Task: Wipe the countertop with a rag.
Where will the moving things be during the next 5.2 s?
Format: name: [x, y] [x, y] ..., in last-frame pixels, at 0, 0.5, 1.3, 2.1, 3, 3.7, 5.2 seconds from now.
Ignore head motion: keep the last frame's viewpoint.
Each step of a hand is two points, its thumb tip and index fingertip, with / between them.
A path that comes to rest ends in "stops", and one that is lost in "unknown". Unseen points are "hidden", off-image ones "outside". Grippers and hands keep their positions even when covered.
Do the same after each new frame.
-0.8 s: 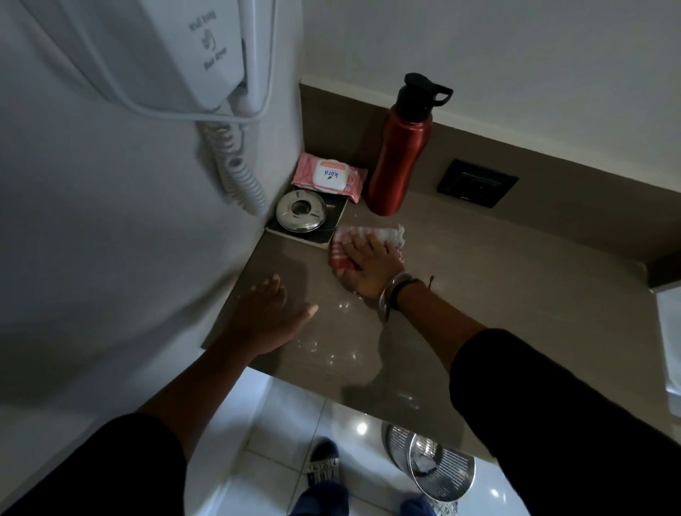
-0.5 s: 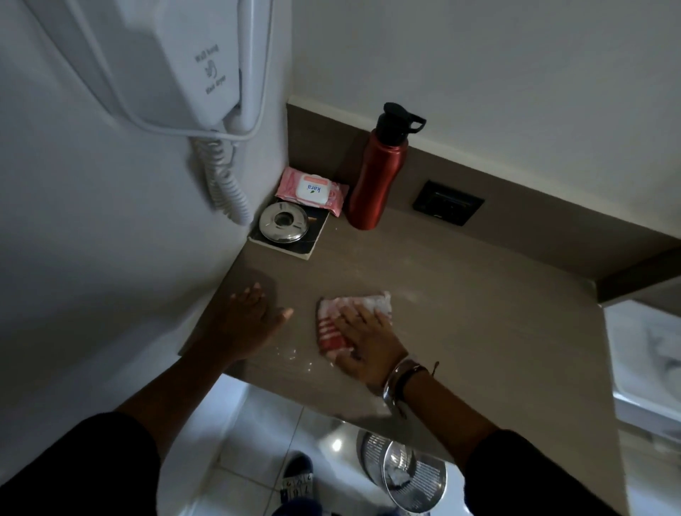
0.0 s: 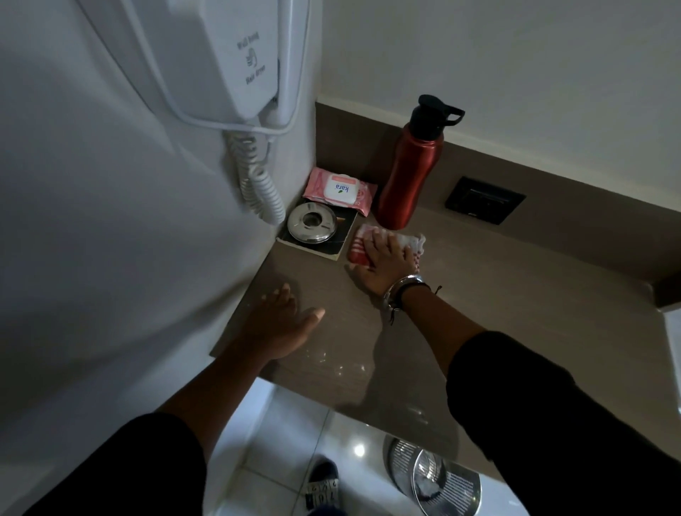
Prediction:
red and white striped rag: [387, 245] [381, 245] [387, 259] [396, 357] [420, 376] [304, 291] [629, 511]
left hand: [319, 309]/[292, 292] [317, 308]/[292, 292] [311, 306]/[291, 291] [336, 318]/[303, 300] [325, 315]/[305, 311] [202, 446]/[198, 409] [604, 479]/[587, 473]
right hand: [351, 263]/[368, 233] [353, 262]/[358, 233] [342, 270]/[366, 245] [353, 382]/[370, 339] [384, 405]/[391, 364] [257, 313]/[278, 276] [651, 507]/[632, 475]

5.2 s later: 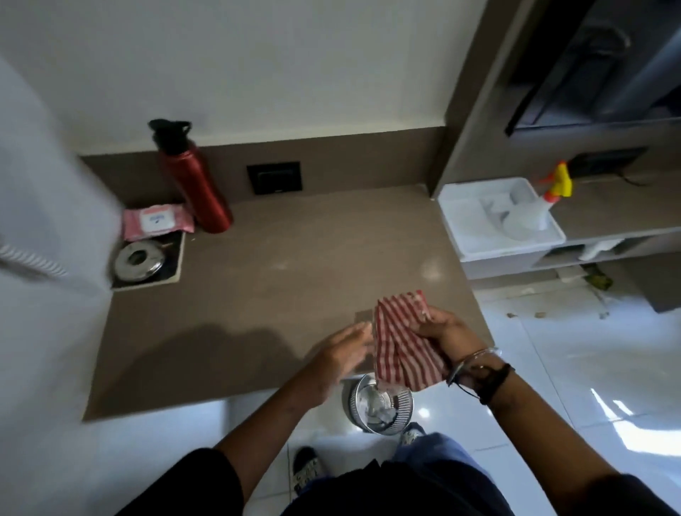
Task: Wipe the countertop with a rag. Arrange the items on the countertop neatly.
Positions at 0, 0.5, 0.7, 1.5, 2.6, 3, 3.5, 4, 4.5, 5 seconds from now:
red and white striped rag: [406, 340] [488, 261] [487, 217] [471, 222] [471, 222] [471, 222] [471, 222] [471, 222] [471, 222] hidden
red water bottle with black cap: [194, 181] [194, 181] [194, 181] [194, 181] [210, 181] [278, 166] [396, 144] [433, 138] [426, 136] [342, 158]
round steel ashtray: [139, 261] [139, 261] [139, 261] [139, 261] [137, 256] [144, 257] [315, 211] [334, 203] [332, 198] [318, 202]
left hand: [371, 330]/[381, 333] [489, 263]/[497, 260] [493, 219]/[494, 220] [435, 184]/[423, 182] [172, 252]/[121, 255] [174, 255]/[124, 262] [336, 218]/[307, 207] [356, 212]/[325, 199] [342, 198]/[306, 186] [139, 234]/[125, 224]
right hand: [408, 330]/[398, 318] [492, 249]/[491, 248] [496, 213]/[492, 212] [452, 191]/[449, 199] [194, 205]/[223, 188] [264, 192]/[288, 175] [376, 166]/[403, 158] [407, 164]/[435, 163] [394, 178]/[433, 173] [159, 234]/[163, 205]

